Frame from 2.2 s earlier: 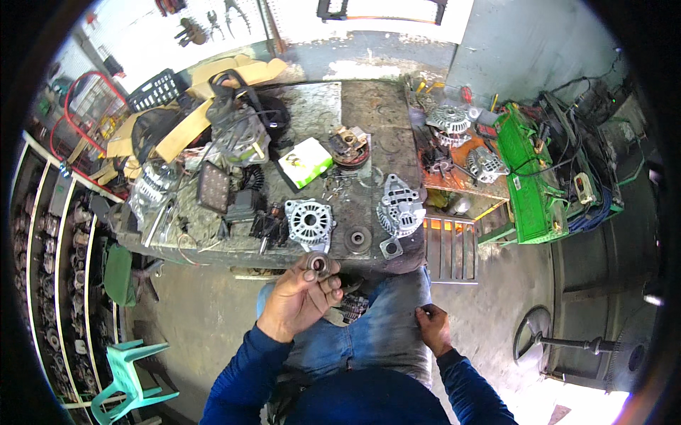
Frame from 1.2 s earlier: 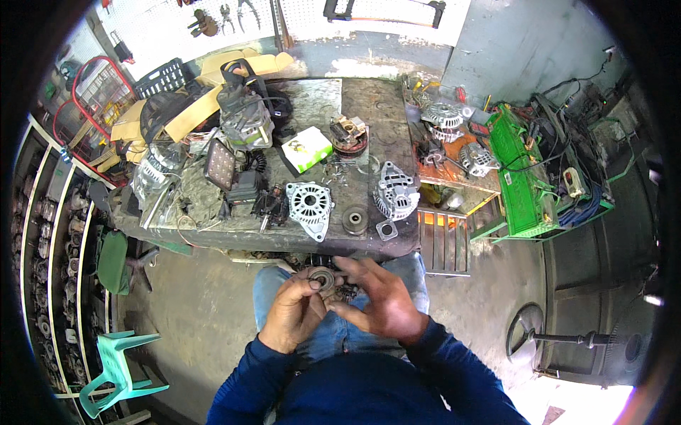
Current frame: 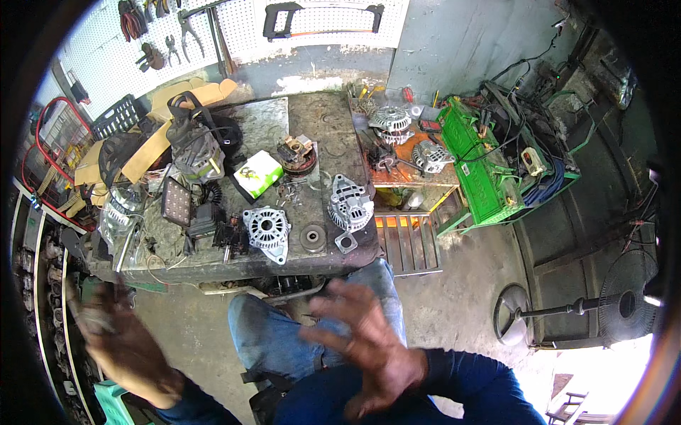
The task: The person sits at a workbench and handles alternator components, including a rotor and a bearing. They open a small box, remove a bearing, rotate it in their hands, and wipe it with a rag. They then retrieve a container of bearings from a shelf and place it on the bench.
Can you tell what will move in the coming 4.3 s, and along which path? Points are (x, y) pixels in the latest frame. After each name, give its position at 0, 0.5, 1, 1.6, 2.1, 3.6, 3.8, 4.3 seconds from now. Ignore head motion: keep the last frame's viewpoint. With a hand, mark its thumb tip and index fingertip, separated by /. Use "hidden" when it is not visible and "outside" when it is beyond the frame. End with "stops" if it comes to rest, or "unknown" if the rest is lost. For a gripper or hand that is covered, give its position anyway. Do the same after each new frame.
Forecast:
small round metal bearing: (96, 319) (68, 321) (287, 341) (288, 335) (296, 333) (308, 303) (312, 296) (304, 301)
left hand: (96, 307)/(95, 276) (78, 318)/(75, 288) (282, 337)/(240, 283) (289, 337)/(248, 286) (295, 335)/(253, 285) (293, 321)/(284, 288) (305, 320)/(288, 288) (309, 316)/(293, 290)
right hand: (323, 423)/(291, 329) outside/(318, 381) (307, 360)/(290, 321) (309, 355)/(280, 313) (306, 350)/(287, 315) (314, 312)/(311, 293) (327, 289)/(311, 295) (323, 296)/(305, 296)

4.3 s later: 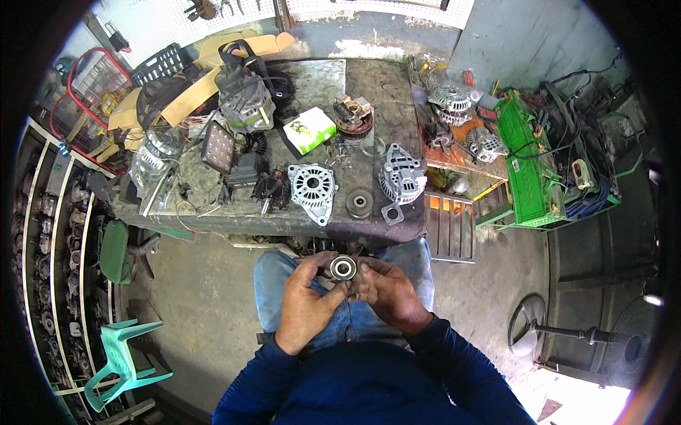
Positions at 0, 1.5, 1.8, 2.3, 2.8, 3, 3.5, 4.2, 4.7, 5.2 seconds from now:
small round metal bearing: (343, 268) (320, 259) (262, 283) hidden hidden hidden outside hidden outside hidden
left hand: (345, 284)/(334, 255) (326, 267)/(321, 257) (267, 290)/(258, 280) outside outside outside outside unknown
right hand: (364, 265)/(344, 263) (355, 254)/(349, 261) (342, 218)/(342, 223) (279, 265)/(276, 247) (155, 337)/(150, 325) (168, 364)/(165, 355) outside unknown

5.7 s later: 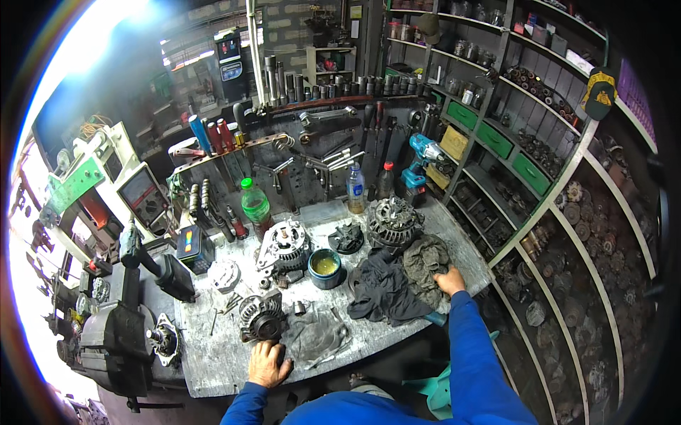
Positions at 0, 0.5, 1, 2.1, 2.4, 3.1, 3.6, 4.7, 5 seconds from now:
small round metal bearing: hidden hidden hidden hidden hidden (272, 361) (232, 352) (235, 344) (243, 352)
dirty olive-grey rag: (427, 266) (436, 244) (446, 230) (205, 312) (177, 362) (228, 368) (213, 361) stops
left hand: (290, 361)/(281, 347) (291, 359)/(279, 344) (286, 359)/(276, 344) (171, 395)/(159, 386) (160, 387)/(149, 372) (243, 369)/(230, 347) (232, 375)/(208, 349) (253, 375)/(223, 335) (253, 375)/(222, 335)
right hand: (436, 273)/(449, 267) (467, 223)/(463, 224) (491, 181)/(485, 180) (225, 294)/(205, 271) (205, 367)/(191, 342) (272, 366)/(265, 346) (235, 360)/(229, 347) (237, 353)/(237, 342) (247, 360)/(244, 351)

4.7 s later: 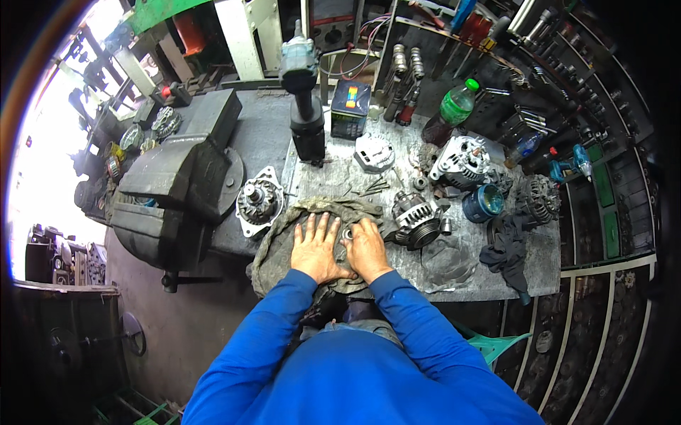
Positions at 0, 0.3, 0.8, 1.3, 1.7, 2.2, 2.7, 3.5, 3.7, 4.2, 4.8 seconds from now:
small round metal bearing: (349, 234) (358, 247) (363, 261) (369, 275) (364, 257) (361, 269) (375, 269) (370, 249) (377, 274) (365, 244) (367, 262)
left hand: (353, 276)/(335, 218) (353, 277)/(335, 218) (343, 280)/(349, 251) unknown
right hand: (346, 245)/(353, 233) (356, 258)/(359, 246) (362, 273)/(365, 257) (360, 277)/(363, 259) (358, 272)/(363, 257) (356, 274)/(360, 256) (368, 273)/(370, 257) (370, 263)/(370, 247) (369, 268)/(370, 253) (368, 260)/(371, 248) (363, 266)/(365, 252)

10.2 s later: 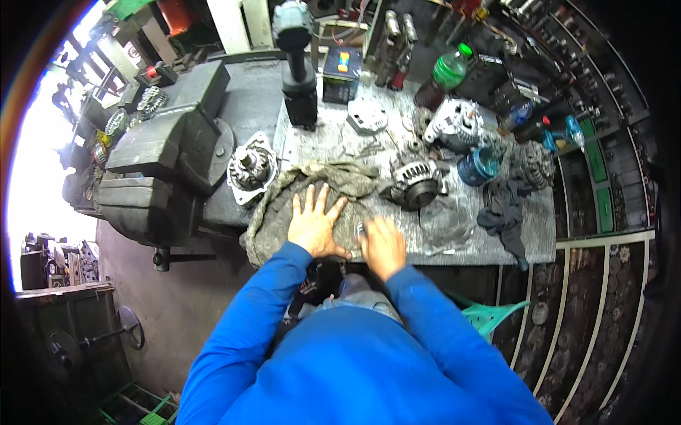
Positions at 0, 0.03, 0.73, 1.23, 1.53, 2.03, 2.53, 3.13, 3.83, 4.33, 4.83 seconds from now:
small round metal bearing: (362, 229) (361, 217) (356, 207) (358, 233) (355, 218) (356, 231) (366, 237) (368, 243) (349, 247) (349, 243) (346, 242)
left hand: (346, 257)/(343, 197) (346, 256)/(343, 197) (345, 254)/(342, 194) (345, 254)/(340, 194) (345, 254)/(340, 194) (344, 255)/(340, 193) (345, 251)/(341, 191) (352, 257)/(347, 243) (336, 250)/(341, 247) stops
right hand: (357, 233)/(365, 220) (358, 231)/(366, 219) (356, 229)/(364, 214) (354, 233)/(362, 216) (350, 233)/(356, 214) (350, 232)/(359, 221) (363, 245)/(367, 233) (389, 238)/(352, 233) (355, 263)/(348, 237) (353, 258)/(347, 234) (350, 256)/(345, 230)

